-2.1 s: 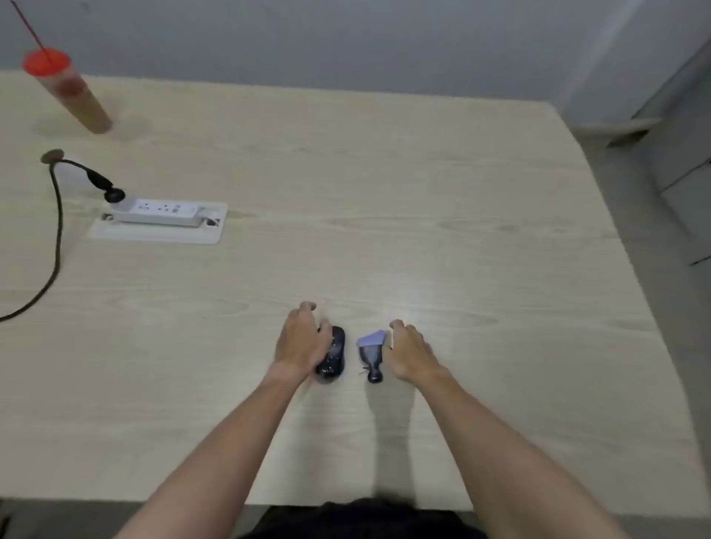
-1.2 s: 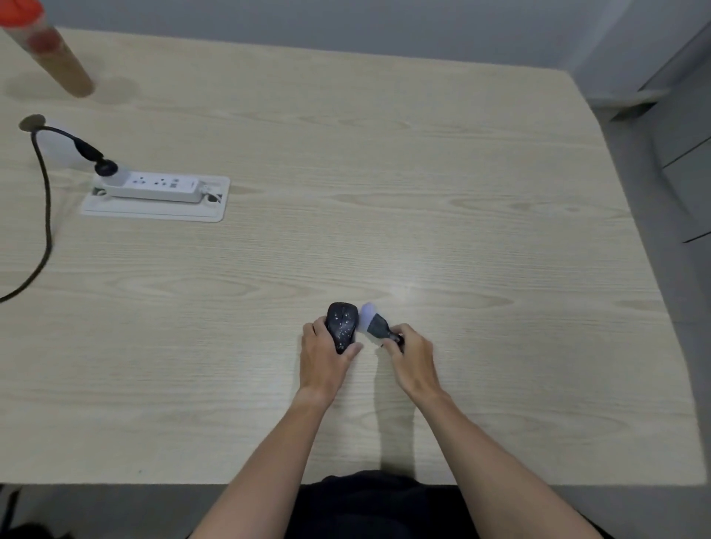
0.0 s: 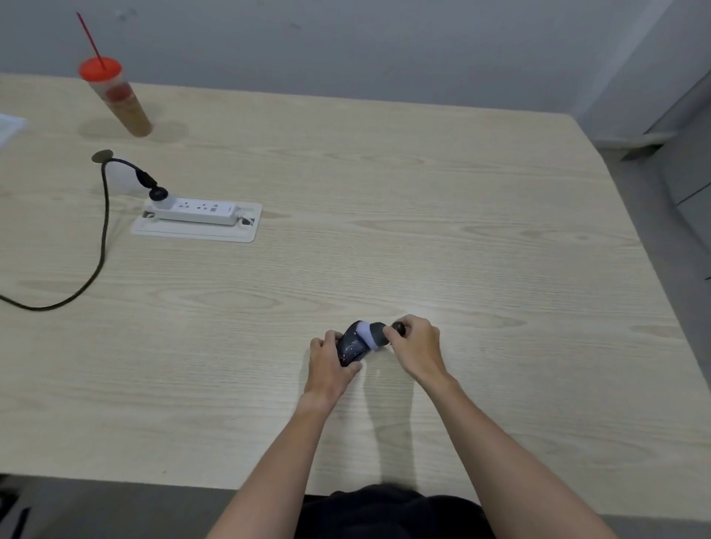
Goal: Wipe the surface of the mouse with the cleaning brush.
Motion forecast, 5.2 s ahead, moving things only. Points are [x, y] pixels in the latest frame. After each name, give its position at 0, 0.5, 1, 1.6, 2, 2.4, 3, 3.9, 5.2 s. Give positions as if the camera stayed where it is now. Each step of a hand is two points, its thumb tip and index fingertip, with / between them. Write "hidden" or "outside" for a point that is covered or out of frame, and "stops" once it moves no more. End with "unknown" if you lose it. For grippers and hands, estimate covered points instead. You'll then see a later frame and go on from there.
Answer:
black cleaning brush with lavender bristles: [378, 333] [360, 351] [372, 340] [364, 344] [369, 325] [379, 318] [393, 326] [352, 330] [398, 338]
right hand: [389, 329]/[392, 337] [369, 345]/[377, 351] [382, 335]/[387, 339] [370, 336]/[380, 343] [376, 320]/[384, 327] [386, 314]/[392, 321] [401, 324]/[407, 330] [353, 319]/[370, 325] [407, 335]/[418, 350]

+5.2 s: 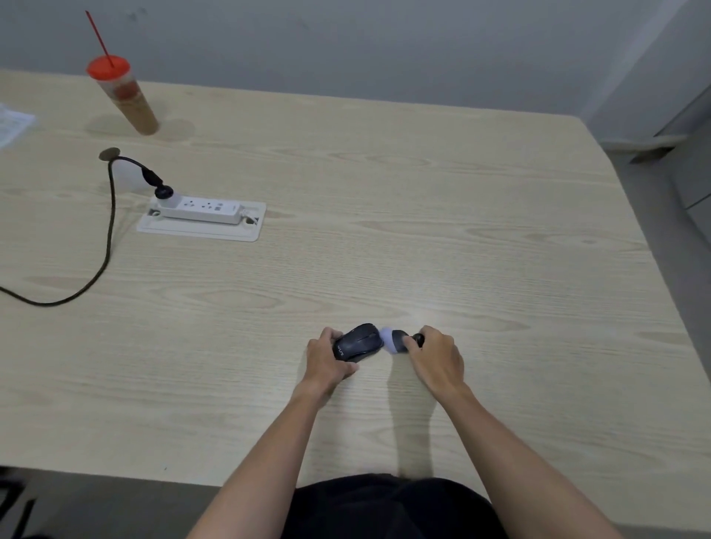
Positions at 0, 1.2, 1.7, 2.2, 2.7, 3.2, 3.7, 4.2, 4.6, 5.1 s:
black computer mouse: [357, 342] [357, 346] [358, 348] [355, 343] [348, 337] [349, 333] [348, 332] [348, 335] [339, 334] [341, 330]
black cleaning brush with lavender bristles: [400, 340] [376, 323] [366, 320] [396, 323] [377, 336] [393, 323] [381, 326] [379, 318] [363, 325] [361, 320]
left hand: [355, 371]/[344, 343] [349, 371]/[346, 348] [340, 369]/[348, 348] [350, 366]/[344, 343] [360, 352]/[345, 343] [355, 340]/[346, 348] [357, 341]/[346, 347] [362, 345]/[338, 340] [363, 347]/[332, 334] [361, 346]/[333, 328]
right hand: [409, 337]/[420, 353] [384, 320]/[401, 333] [369, 325]/[395, 326] [398, 320]/[413, 333] [383, 335]/[405, 347] [397, 324]/[415, 339] [389, 328]/[411, 338] [382, 313]/[410, 326] [368, 316]/[400, 323] [367, 309]/[396, 320]

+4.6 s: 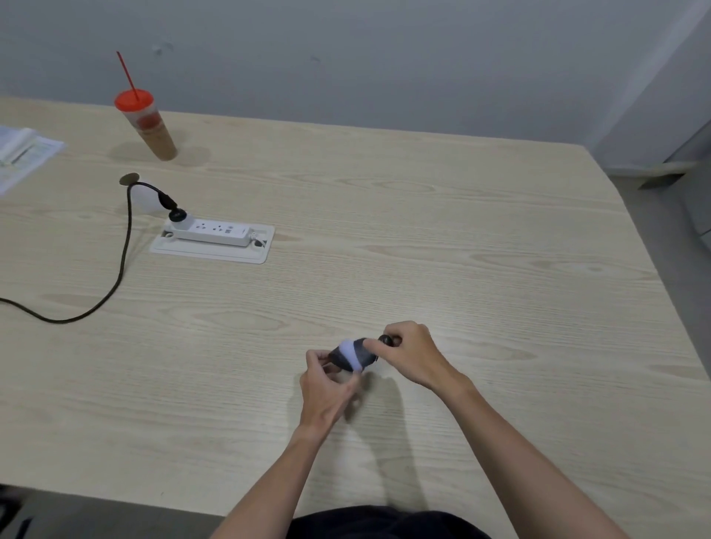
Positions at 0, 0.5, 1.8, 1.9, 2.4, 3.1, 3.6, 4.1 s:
black cleaning brush with lavender bristles: [364, 351] [362, 346] [383, 334] [371, 337] [367, 348] [366, 355] [379, 351] [371, 354]
left hand: [365, 373]/[334, 359] [362, 372]/[335, 353] [370, 379]/[351, 350] [369, 378]/[350, 351] [361, 375]/[339, 348] [341, 359]/[324, 349] [332, 348]/[320, 347] [314, 350]/[340, 356]
right hand: [369, 342]/[402, 351] [369, 335]/[397, 347] [381, 330]/[402, 343] [375, 330]/[400, 343] [374, 341]/[400, 359] [375, 350]/[397, 365] [384, 344]/[404, 360] [380, 350]/[397, 370]

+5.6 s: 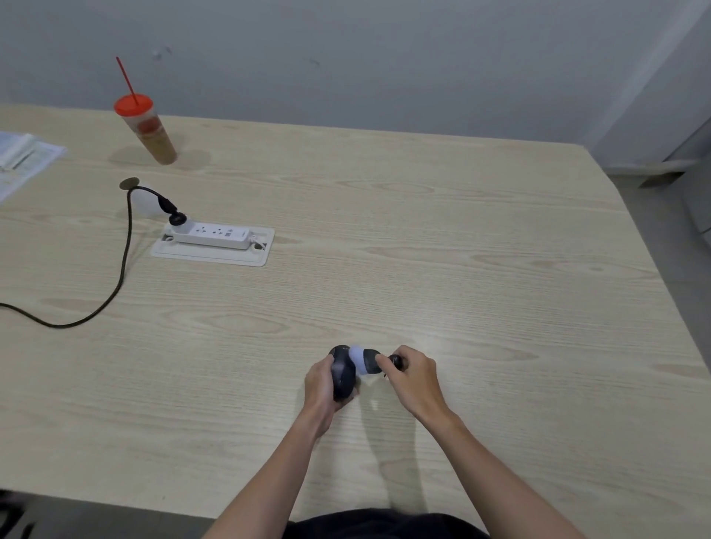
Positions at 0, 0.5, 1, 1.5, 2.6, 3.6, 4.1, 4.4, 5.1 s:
black cleaning brush with lavender bristles: [372, 361] [376, 366] [383, 363] [365, 370] [371, 369] [382, 360] [378, 363] [375, 357] [363, 347]
left hand: [334, 360]/[346, 366] [336, 368]/[343, 368] [327, 369]/[337, 367] [330, 371]/[343, 373] [335, 362]/[334, 374] [337, 359]/[333, 355] [374, 383]/[337, 358] [367, 389]/[347, 351] [355, 394]/[336, 353]
right hand: [380, 357]/[398, 378] [383, 362]/[401, 378] [387, 359]/[403, 378] [371, 367]/[391, 382] [377, 360]/[397, 375] [387, 354]/[403, 370] [386, 357]/[388, 362] [382, 348]/[383, 353] [374, 335]/[373, 342]

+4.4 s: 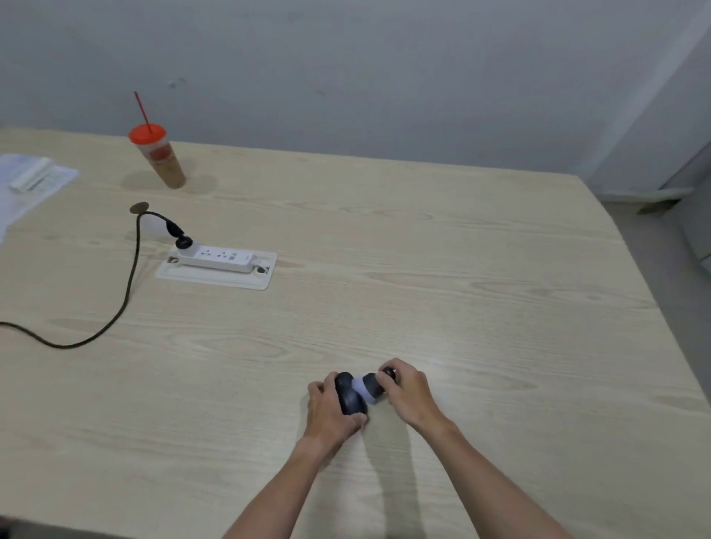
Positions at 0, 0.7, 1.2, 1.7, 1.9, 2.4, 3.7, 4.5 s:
black cleaning brush with lavender bristles: [373, 385] [362, 375] [371, 365] [365, 370] [377, 371] [359, 374] [379, 381] [359, 376]
left hand: [365, 418]/[346, 378] [353, 423]/[335, 380] [370, 408]/[341, 386] [364, 413]/[342, 390] [361, 416]/[342, 392] [361, 420]/[337, 395] [357, 422]/[333, 401] [331, 425]/[335, 395]
right hand: [381, 376]/[382, 381] [373, 363]/[372, 370] [380, 358]/[384, 365] [375, 365]/[376, 371] [384, 366]/[388, 374] [366, 369]/[368, 375] [386, 378]/[391, 385] [366, 368]/[369, 374]

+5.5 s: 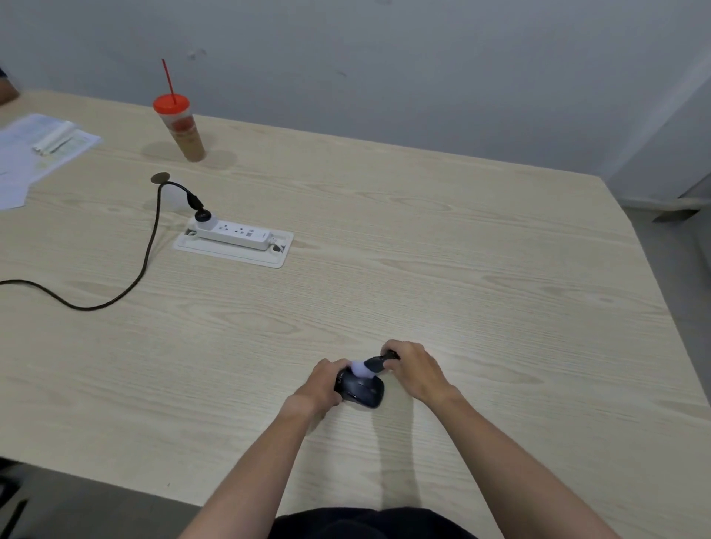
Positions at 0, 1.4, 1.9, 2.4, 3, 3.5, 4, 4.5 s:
black computer mouse: [360, 388] [358, 371] [356, 369] [355, 364] stops
black cleaning brush with lavender bristles: [374, 365] [384, 373] [373, 362] [383, 356] [385, 354] [379, 362] [381, 362] [377, 341]
left hand: [332, 398]/[352, 374] [344, 393]/[343, 368] [354, 391]/[341, 369] [360, 390]/[342, 371] [359, 378]/[342, 369] [360, 377]/[343, 369] [357, 390]/[341, 367] [345, 391]/[341, 367]
right hand: [391, 363]/[387, 363] [400, 374]/[388, 370] [388, 366]/[383, 364] [395, 362]/[394, 370] [397, 359]/[392, 362] [386, 360]/[385, 363] [388, 362]/[387, 363] [378, 341]/[381, 349]

